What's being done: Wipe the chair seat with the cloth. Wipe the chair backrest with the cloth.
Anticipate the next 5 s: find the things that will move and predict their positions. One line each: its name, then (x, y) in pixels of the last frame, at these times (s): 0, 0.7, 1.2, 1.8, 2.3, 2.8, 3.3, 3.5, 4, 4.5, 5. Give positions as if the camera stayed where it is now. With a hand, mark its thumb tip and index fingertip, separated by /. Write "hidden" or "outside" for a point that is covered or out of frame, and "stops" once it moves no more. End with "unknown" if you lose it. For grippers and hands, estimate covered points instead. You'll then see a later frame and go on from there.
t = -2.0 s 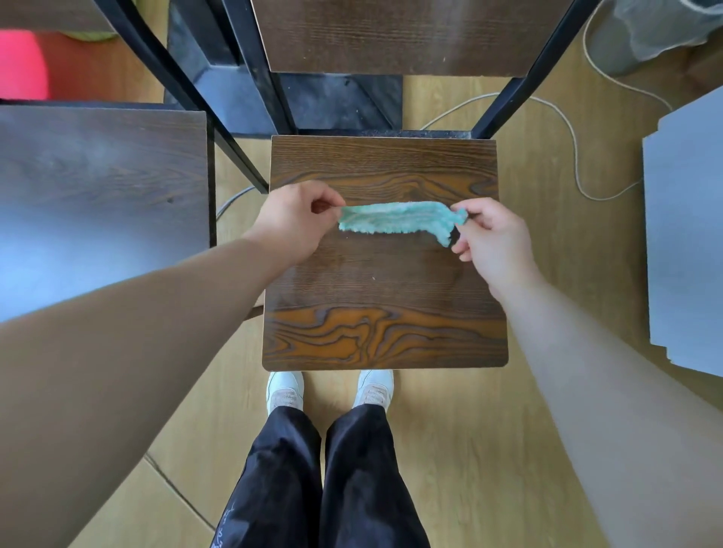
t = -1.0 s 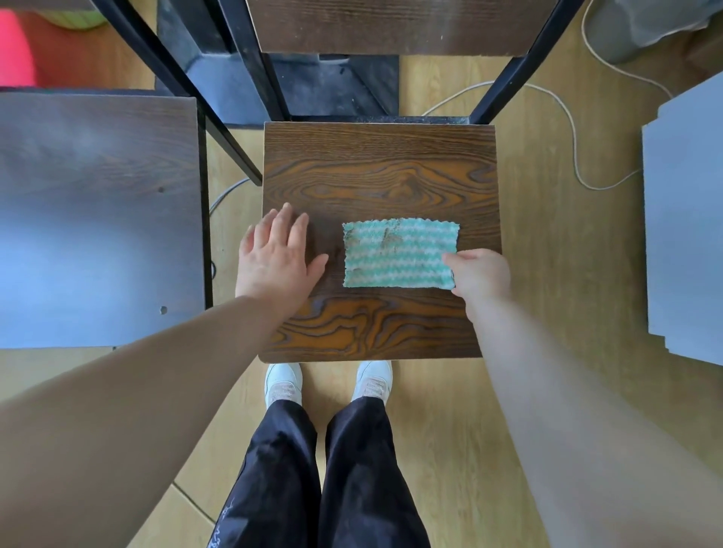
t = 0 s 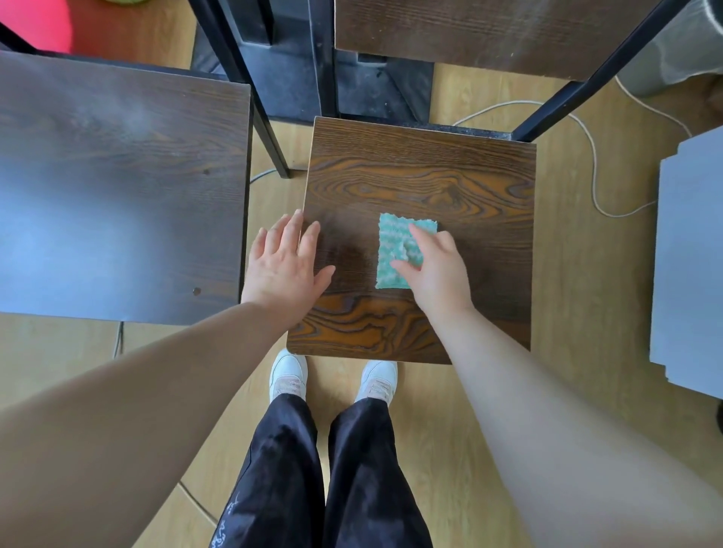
teal striped cleaning cloth: (404, 251) (439, 160) (381, 188) (329, 347) (359, 240) outside outside (316, 50) (328, 124) (332, 209) outside
left hand: (328, 260)/(309, 218) (328, 235)/(309, 193) (321, 213)/(301, 173) (297, 274)/(277, 232) (280, 202)/(254, 150) (279, 78)/(244, 19) (273, 145)/(250, 102) (267, 165)/(245, 121) (257, 179)/(235, 137) (262, 181)/(242, 135) (287, 112)/(266, 59)
right hand: (401, 256)/(416, 224) (445, 162)/(450, 138) (380, 189)/(391, 200) (334, 366)/(324, 360) (366, 252)/(364, 223) outside (322, 13)/outside (321, 62)/(324, 55) (335, 127)/(344, 118) (337, 215)/(342, 206) outside

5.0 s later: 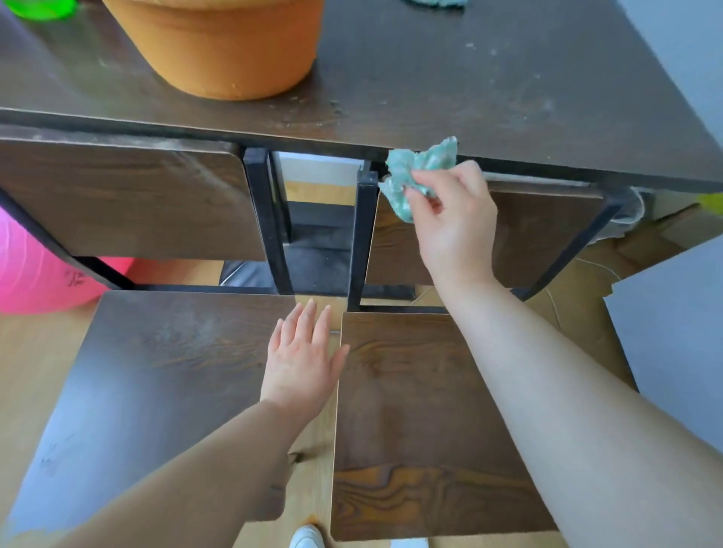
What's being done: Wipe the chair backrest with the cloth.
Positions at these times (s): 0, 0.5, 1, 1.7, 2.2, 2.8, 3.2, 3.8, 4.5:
teal striped cleaning cloth: (413, 175) (404, 189) (389, 281) (457, 183) (432, 241) (424, 283) (451, 289) (498, 218) (466, 268)
left hand: (343, 340)/(325, 304) (364, 326)/(346, 291) (372, 340)/(350, 311) (396, 298)/(370, 265) (393, 314)/(370, 283) (395, 321)/(372, 291) (402, 328)/(380, 294) (428, 324)/(406, 288) (430, 311)/(409, 277)
right hand: (414, 189)/(421, 176) (405, 210)/(406, 202) (391, 293)/(392, 291) (461, 202)/(461, 191) (435, 256)/(436, 252) (429, 291)/(428, 287) (455, 298)/(456, 299) (501, 229)/(504, 225) (469, 278)/(468, 274)

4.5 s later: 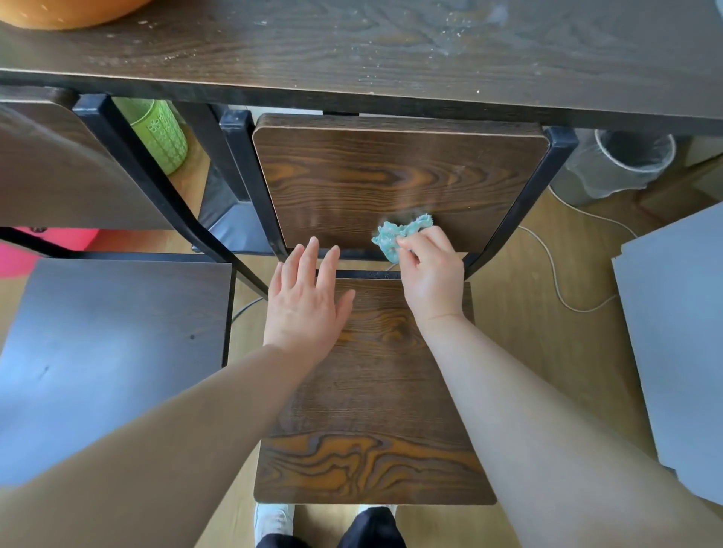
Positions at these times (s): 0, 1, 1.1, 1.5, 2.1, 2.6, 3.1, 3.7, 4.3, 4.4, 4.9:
teal striped cleaning cloth: (399, 235) (473, 157) (468, 155) (448, 190) (422, 263) (499, 148) (470, 217) (461, 250) (547, 160) (542, 165) (486, 244)
left hand: (348, 286)/(329, 246) (361, 192)/(345, 125) (356, 192)/(341, 125) (361, 188)/(338, 128) (360, 197)/(343, 126) (360, 193)/(346, 125) (375, 192)/(340, 130) (376, 194)/(341, 130) (462, 191)/(431, 127) (458, 191)/(426, 130) (449, 185)/(423, 124)
right hand: (400, 246)/(402, 242) (474, 178)/(481, 166) (471, 174)/(476, 164) (450, 201)/(450, 200) (422, 270)/(427, 263) (493, 170)/(505, 157) (472, 229)/(473, 228) (457, 259)/(466, 250) (548, 177)/(554, 167) (544, 182)/(549, 174) (489, 256)/(490, 253)

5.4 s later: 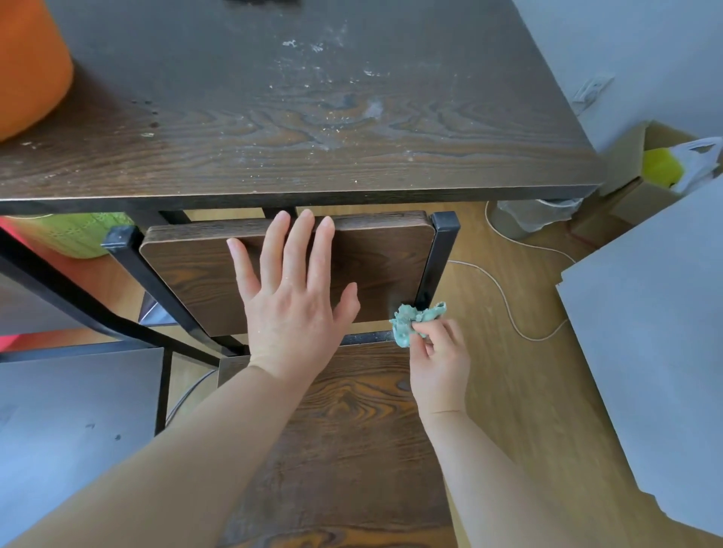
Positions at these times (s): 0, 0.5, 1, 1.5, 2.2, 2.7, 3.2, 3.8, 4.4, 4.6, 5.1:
teal striped cleaning cloth: (413, 321) (438, 226) (415, 314) (399, 338) (394, 395) (422, 195) (227, 226) (92, 256) (263, 320) (276, 312) (296, 287)
left hand: (344, 277)/(315, 219) (343, 284)/(316, 221) (343, 277)/(315, 222) (341, 383)/(331, 338) (306, 409)/(276, 358) (289, 350)/(249, 269) (174, 342)/(117, 265) (126, 374)/(75, 310) (201, 393)/(162, 336) (239, 389)/(200, 332) (280, 381)/(246, 328)
right hand: (411, 337)/(414, 330) (435, 245)/(444, 236) (413, 327)/(415, 323) (397, 344)/(399, 343) (393, 400)/(395, 394) (429, 216)/(433, 196) (228, 242)/(241, 218) (112, 270)/(104, 272) (269, 332)/(266, 329) (280, 327)/(281, 321) (299, 293)/(307, 287)

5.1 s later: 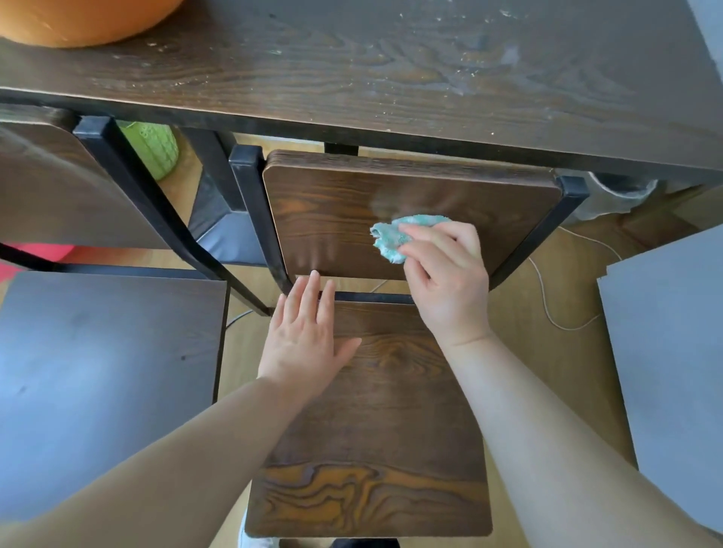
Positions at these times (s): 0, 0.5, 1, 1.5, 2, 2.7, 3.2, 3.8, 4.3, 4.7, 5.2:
teal striped cleaning cloth: (400, 236) (365, 279) (366, 335) (397, 378) (411, 356) (423, 369) (409, 322) (414, 296) (413, 294) (409, 296) (397, 295)
left hand: (358, 328)/(327, 272) (352, 350)/(320, 300) (345, 361)/(314, 310) (357, 395)/(329, 342) (361, 393)/(334, 341) (366, 395)/(340, 344) (363, 379)/(336, 331) (372, 365)/(348, 321) (386, 350)/(364, 308) (377, 357)/(353, 315) (355, 365)/(330, 324)
right hand: (407, 243)/(407, 239) (374, 290)/(372, 282) (379, 337)/(370, 334) (401, 395)/(411, 348) (410, 349)/(422, 341) (422, 369)/(432, 360) (413, 318)/(414, 304) (427, 295)/(426, 284) (426, 295)/(428, 286) (414, 295)/(416, 290) (404, 295)/(404, 292)

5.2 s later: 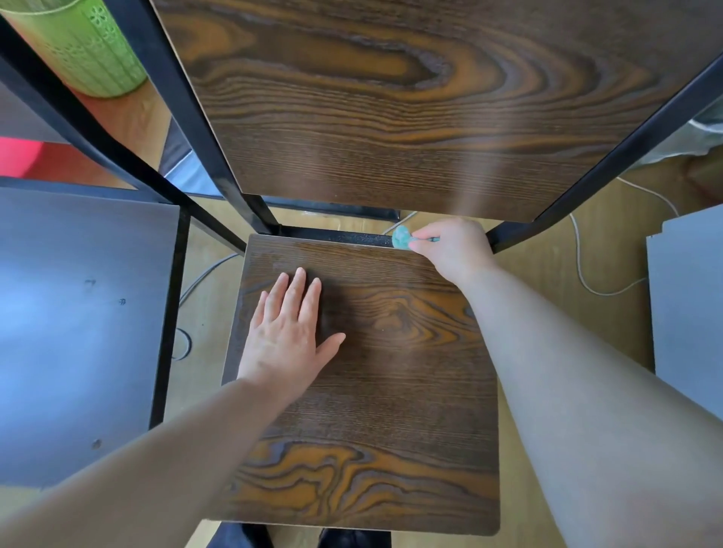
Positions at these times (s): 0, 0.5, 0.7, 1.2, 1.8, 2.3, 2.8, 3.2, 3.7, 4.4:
teal striped cleaning cloth: (403, 237) (283, 227) (283, 226) (304, 280) (483, 262) (409, 250) (294, 249) (272, 308) (427, 281) (282, 263)
left hand: (341, 324)/(311, 270) (307, 331)/(277, 276) (300, 334)/(272, 279) (289, 348)/(266, 291) (322, 350)/(298, 290) (321, 338)/(296, 280) (264, 351)/(236, 296) (258, 359)/(233, 301) (260, 364)/(232, 305) (246, 356)/(214, 301)
right hand: (413, 236)/(413, 234) (283, 219)/(285, 218) (285, 218)/(285, 212) (316, 284)/(309, 272) (500, 266)/(506, 254) (421, 252)/(426, 237) (301, 263)/(305, 243) (287, 319)/(279, 303) (437, 280)/(443, 262) (287, 255)/(275, 240)

